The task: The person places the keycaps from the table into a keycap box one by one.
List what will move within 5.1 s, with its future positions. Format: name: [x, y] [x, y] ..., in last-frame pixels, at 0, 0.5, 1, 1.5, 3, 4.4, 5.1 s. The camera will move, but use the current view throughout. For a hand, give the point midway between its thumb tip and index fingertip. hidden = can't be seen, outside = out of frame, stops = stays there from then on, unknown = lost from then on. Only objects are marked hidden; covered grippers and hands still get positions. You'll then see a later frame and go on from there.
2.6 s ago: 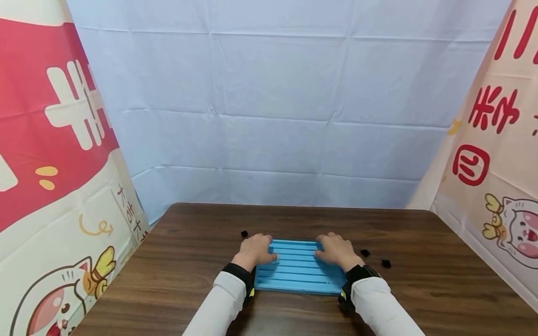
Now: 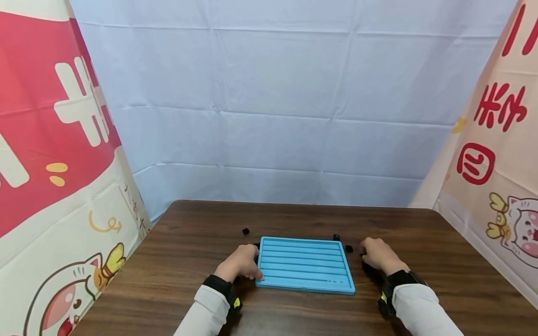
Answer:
small black keycap: hidden hidden hidden [362, 252] [349, 245] [347, 246] hidden
right hand: [368, 255] [372, 257] [372, 258] [367, 258] [351, 246] [346, 248] [345, 243]

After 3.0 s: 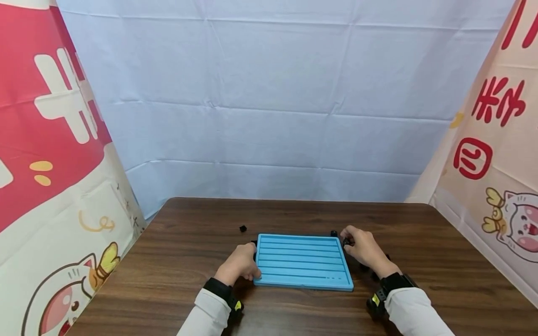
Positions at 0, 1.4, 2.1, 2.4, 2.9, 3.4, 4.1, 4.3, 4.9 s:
small black keycap: [347, 242] [344, 243] hidden hidden hidden [342, 243] [335, 241] [332, 241] [328, 243]
right hand: [349, 242] [344, 244] [343, 240] [342, 239] [343, 239] [341, 241] [339, 242] [336, 243] [334, 245]

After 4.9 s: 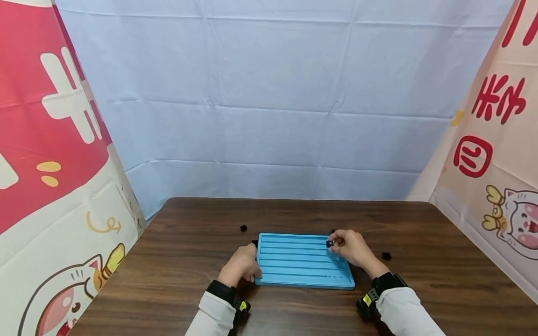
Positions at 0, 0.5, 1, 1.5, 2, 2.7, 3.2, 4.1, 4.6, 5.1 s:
small black keycap: [330, 244] [323, 243] [310, 247] [298, 250] [291, 249] [280, 250] [274, 250] [265, 249] stops
right hand: [335, 245] [329, 246] [316, 248] [306, 250] [299, 249] [286, 252] [280, 251] [272, 251] stops

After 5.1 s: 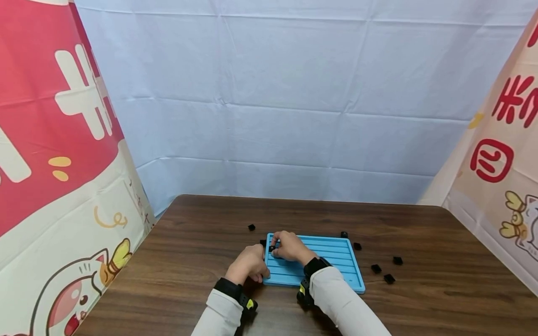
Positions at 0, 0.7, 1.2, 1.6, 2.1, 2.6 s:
right hand: [279, 250] [281, 246] [284, 239] [289, 239] [307, 236] [321, 231]

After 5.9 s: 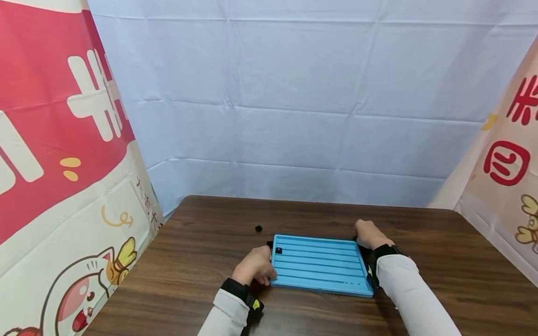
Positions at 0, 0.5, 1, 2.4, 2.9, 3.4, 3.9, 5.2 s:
small black keycap: hidden [357, 233] [352, 234] [338, 240] [332, 240] [320, 243] [308, 246] [290, 248]
right hand: [365, 238] [363, 236] [357, 234] [343, 240] [337, 242] [326, 244] [314, 247] [296, 249]

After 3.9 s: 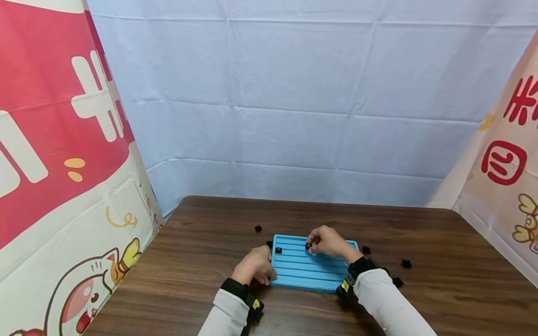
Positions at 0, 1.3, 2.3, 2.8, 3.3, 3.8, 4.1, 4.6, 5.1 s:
small black keycap: [308, 245] [290, 248] [284, 250] stops
right hand: [314, 247] [296, 249] [291, 251] [290, 251] [291, 251] [291, 251] [291, 248] [295, 244] [300, 245]

